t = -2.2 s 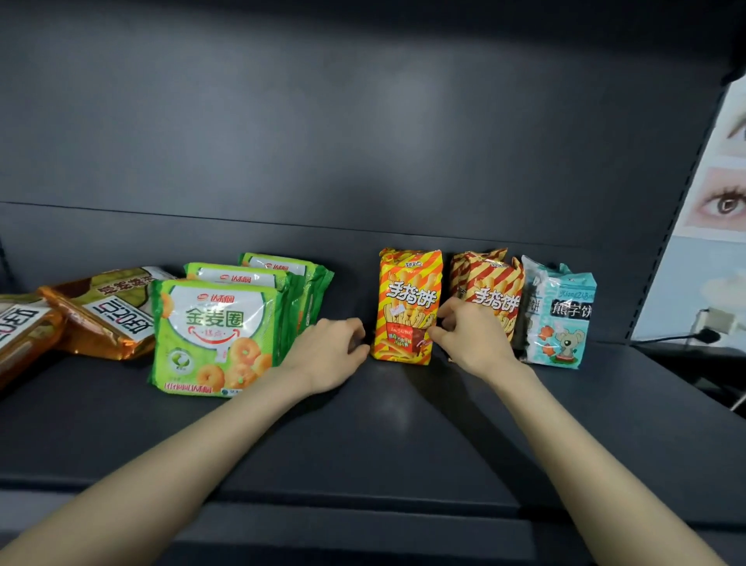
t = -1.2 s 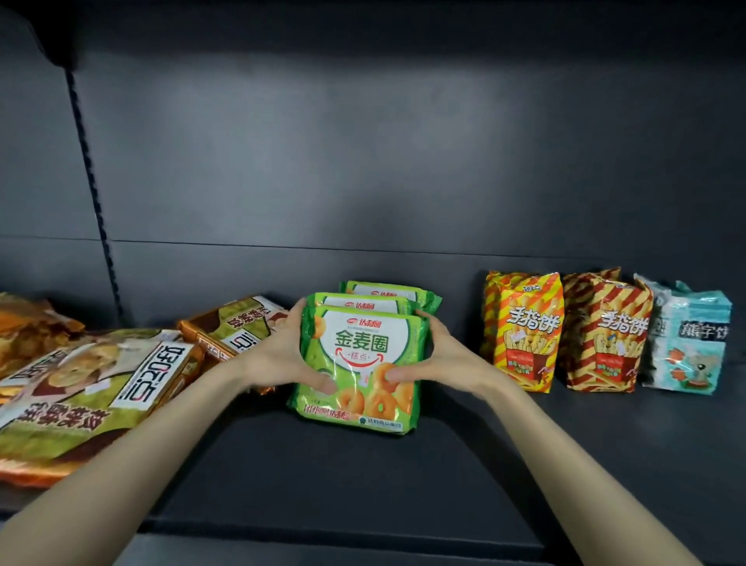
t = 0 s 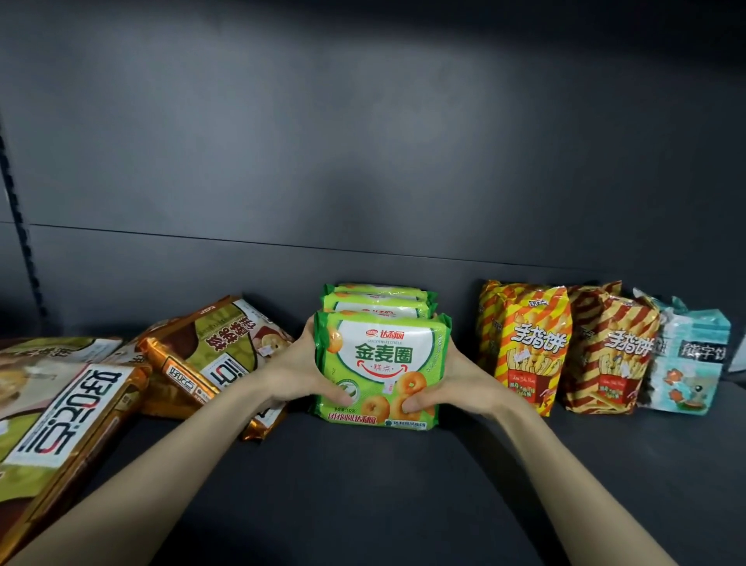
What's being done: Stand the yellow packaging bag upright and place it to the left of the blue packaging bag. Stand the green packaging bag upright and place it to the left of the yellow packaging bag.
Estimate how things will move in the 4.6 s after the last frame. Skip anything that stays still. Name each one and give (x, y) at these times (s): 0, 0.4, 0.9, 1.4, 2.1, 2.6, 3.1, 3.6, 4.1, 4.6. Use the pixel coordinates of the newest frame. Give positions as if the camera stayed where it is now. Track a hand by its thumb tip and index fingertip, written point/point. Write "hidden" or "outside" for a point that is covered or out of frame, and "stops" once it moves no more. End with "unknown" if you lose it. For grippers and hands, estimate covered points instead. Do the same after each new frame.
brown walnut cookie pack: (52, 432) (52, 432) (52, 432) (52, 432) outside outside outside outside outside (30, 391)
brown walnut cookie pack: (218, 356) (218, 356) (218, 356) (218, 356) (200, 376) (215, 368) (206, 365) (152, 368) (161, 376) (148, 336)
left hand: (349, 411)/(337, 322) (358, 399)/(341, 317) (342, 374)/(329, 347) (232, 355)/(219, 321) (27, 413)/(76, 356) (18, 378)/(4, 365) outside outside (9, 360)/(44, 321) (20, 346)/(56, 321)
right hand: (407, 412)/(409, 329) (411, 409)/(410, 336) (426, 358)/(442, 298) (361, 319)/(363, 279) (191, 364)/(225, 325) (198, 358)/(286, 359) (197, 378)/(291, 345) (176, 349)/(213, 311) (163, 333)/(195, 300) (159, 295)/(168, 279)

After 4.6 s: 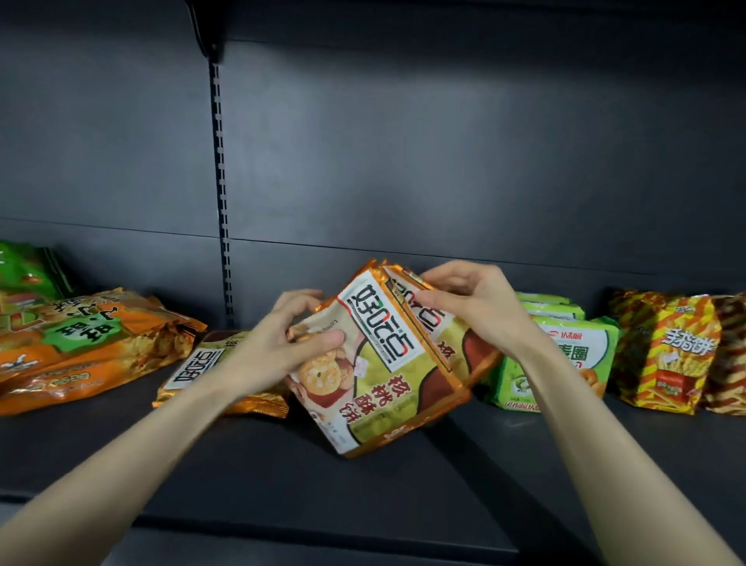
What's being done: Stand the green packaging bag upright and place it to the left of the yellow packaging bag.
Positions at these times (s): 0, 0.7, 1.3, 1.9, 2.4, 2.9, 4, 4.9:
brown walnut cookie pack: (373, 364) (374, 395) (380, 394) (376, 388) (387, 391) (387, 393) (390, 412) (262, 323)
brown walnut cookie pack: (449, 327) (385, 317) (387, 319) (384, 314) (396, 315) (398, 315) (397, 325) (262, 298)
brown walnut cookie pack: (216, 373) (216, 373) (216, 373) (234, 371) (243, 374) (248, 358) (192, 401) (260, 403)
left hand: (349, 332)/(338, 315) (353, 417)/(352, 350) (365, 412)/(337, 333) (278, 362)/(229, 349) (269, 380)/(196, 344) (247, 394)/(195, 309) (149, 367)/(157, 335) (254, 427)/(257, 372)
right hand: (416, 297)/(417, 284) (417, 407)/(448, 302) (409, 417)/(410, 343) (403, 408)/(418, 339) (415, 409)/(429, 341) (415, 410)/(427, 341) (400, 411)/(414, 344) (319, 418)/(327, 335)

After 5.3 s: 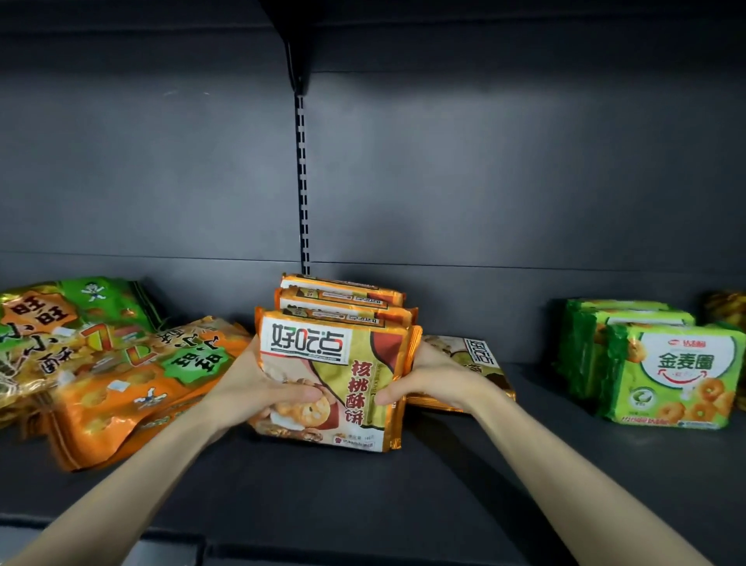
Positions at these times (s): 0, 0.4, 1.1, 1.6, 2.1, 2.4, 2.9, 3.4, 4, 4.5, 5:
brown walnut cookie pack: (347, 308) (338, 303) (355, 288) (374, 298) (374, 298) (374, 298) (374, 298) (374, 298) (370, 298) (376, 297) (382, 298)
brown walnut cookie pack: (343, 288) (343, 287) (360, 279) (374, 287) (374, 287) (374, 287) (374, 287) (374, 287) (369, 286) (374, 286) (379, 286)
brown walnut cookie pack: (332, 380) (348, 369) (365, 343) (371, 351) (371, 351) (371, 351) (371, 351) (371, 351) (377, 308) (380, 307) (384, 306)
brown walnut cookie pack: (466, 368) (466, 368) (466, 368) (483, 376) (482, 385) (510, 372) (450, 331) (377, 365) stops
left hand: (323, 401)/(310, 350) (341, 395)/(338, 345) (360, 369)/(340, 328) (380, 365)/(370, 355) (438, 384)/(425, 398) (466, 397)/(453, 396) (417, 372)/(359, 287) (344, 383)/(320, 363) (356, 408)/(345, 348) (356, 379)/(338, 346) (335, 378)/(314, 369)
right hand: (373, 405)/(369, 345) (394, 387)/(394, 340) (406, 355)/(412, 324) (473, 371)/(524, 364) (496, 380)/(517, 389) (527, 378)/(558, 372) (500, 347)/(520, 308) (405, 333)/(431, 297) (392, 396)/(406, 331) (412, 347)/(417, 334) (422, 359)/(443, 337)

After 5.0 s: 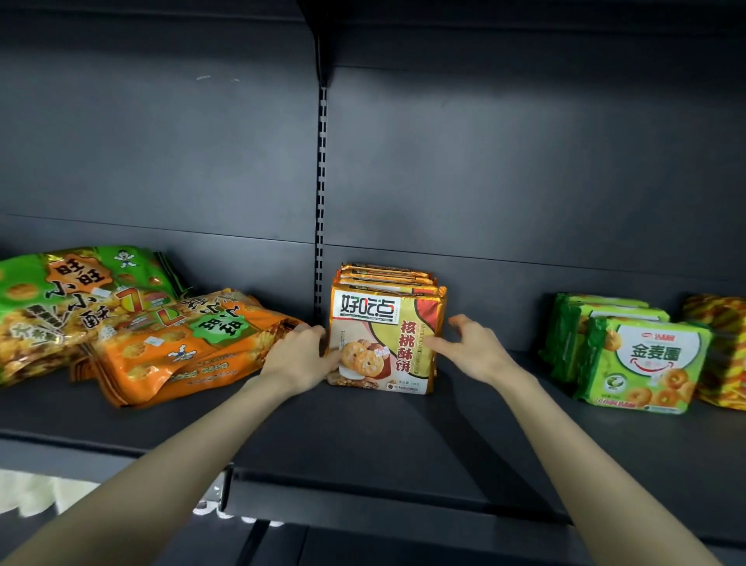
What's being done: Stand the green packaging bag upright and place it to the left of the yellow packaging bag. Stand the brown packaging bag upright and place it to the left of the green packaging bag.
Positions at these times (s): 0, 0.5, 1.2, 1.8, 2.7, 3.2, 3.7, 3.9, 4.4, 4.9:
pair of orange snack bags: (192, 347) (192, 347) (194, 342) (223, 346) (227, 326) (159, 276) (161, 295) (180, 293) (197, 295) (178, 279)
pair of green snack bags: (82, 303) (82, 303) (82, 303) (82, 303) (82, 303) (82, 303) (82, 303) (82, 303) (112, 317) outside
left hand: (344, 348)/(325, 340) (285, 372)/(278, 339) (58, 370)/(66, 336) (117, 335)/(116, 312) (104, 300)/(139, 300) (44, 278)/(58, 264) (12, 311)/(43, 310) (11, 312)/outside (24, 308)/(15, 336) outside
right hand: (423, 336)/(443, 318) (383, 350)/(390, 316) (182, 352)/(208, 323) (180, 319)/(262, 321) (200, 311)/(227, 263) (140, 285)/(251, 272) (113, 321)/(135, 302) (120, 318)/(146, 299) (130, 318)/(162, 298) (114, 305)/(140, 291)

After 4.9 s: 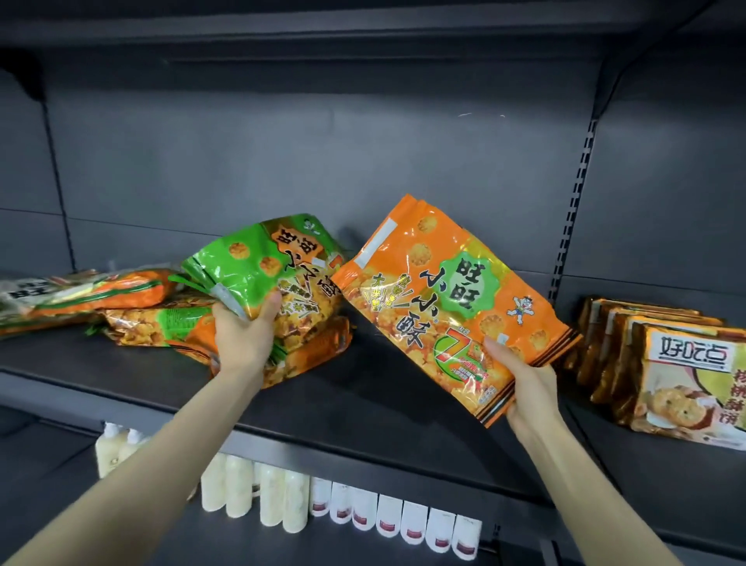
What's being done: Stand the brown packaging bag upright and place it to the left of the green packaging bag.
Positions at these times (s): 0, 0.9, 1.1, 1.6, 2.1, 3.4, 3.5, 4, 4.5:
pair of orange snack bags: (455, 309) (378, 312) (382, 313) (408, 317) (499, 296) (424, 342) (433, 340) stops
orange snack bag: (291, 348) (291, 348) (288, 353) (315, 342) (366, 333) (431, 282) (438, 281) (442, 281) (436, 278)
pair of green snack bags: (266, 278) (210, 278) (215, 288) stops
left hand: (282, 285)/(248, 290) (208, 283)/(178, 295) (227, 317)/(171, 328) (281, 355)/(247, 348) (308, 325)/(314, 293) (382, 342)/(380, 316) (392, 337)/(386, 311) (395, 339)/(396, 315) (394, 340)/(376, 325)
right hand: (480, 342)/(493, 328) (373, 329)/(396, 320) (373, 328)/(397, 320) (402, 338)/(423, 327) (501, 329)/(517, 326) (457, 352)/(472, 313) (463, 350)/(479, 313) (469, 359)/(480, 322) (476, 354)/(491, 332)

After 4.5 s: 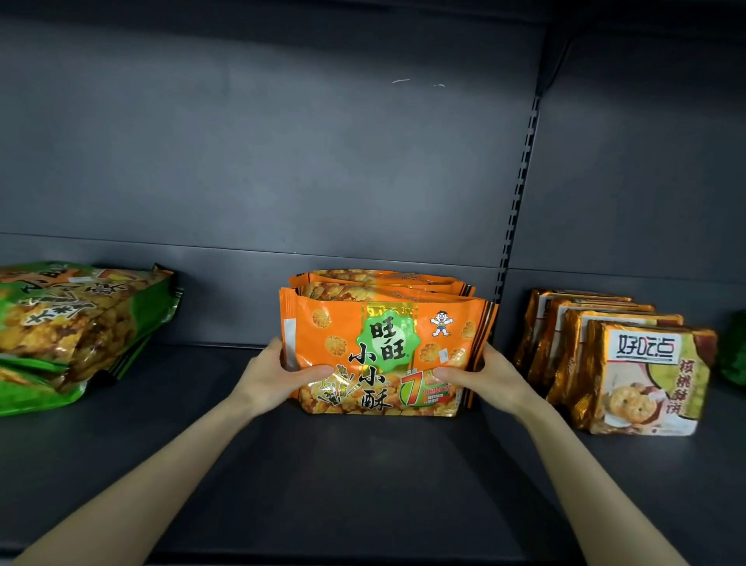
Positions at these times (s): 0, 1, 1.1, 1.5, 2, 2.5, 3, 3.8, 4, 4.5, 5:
pair of orange snack bags: (385, 354) (400, 352) stops
pair of green snack bags: (76, 319) (76, 319) (76, 319) (96, 314) (138, 320) (141, 324) (88, 319) (30, 269) (21, 268) (64, 271) (152, 307)
green snack bag: (35, 397) (35, 397) (35, 397) (35, 397) (35, 397) (35, 397) (35, 397) (21, 388) (25, 383) (75, 327) (145, 357)
left hand: (334, 368)/(309, 347) (6, 396)/(5, 335) outside outside outside outside outside outside outside outside (12, 299)/(29, 246)
right hand: (434, 374)/(445, 342) (194, 376)/(216, 327) (125, 390)/(157, 341) outside/(34, 354) (23, 294)/(104, 292) (23, 306)/(94, 295) outside/(26, 279) (10, 324)/(103, 338) outside/(83, 346) (91, 315)/(96, 295) (163, 372)/(180, 359)

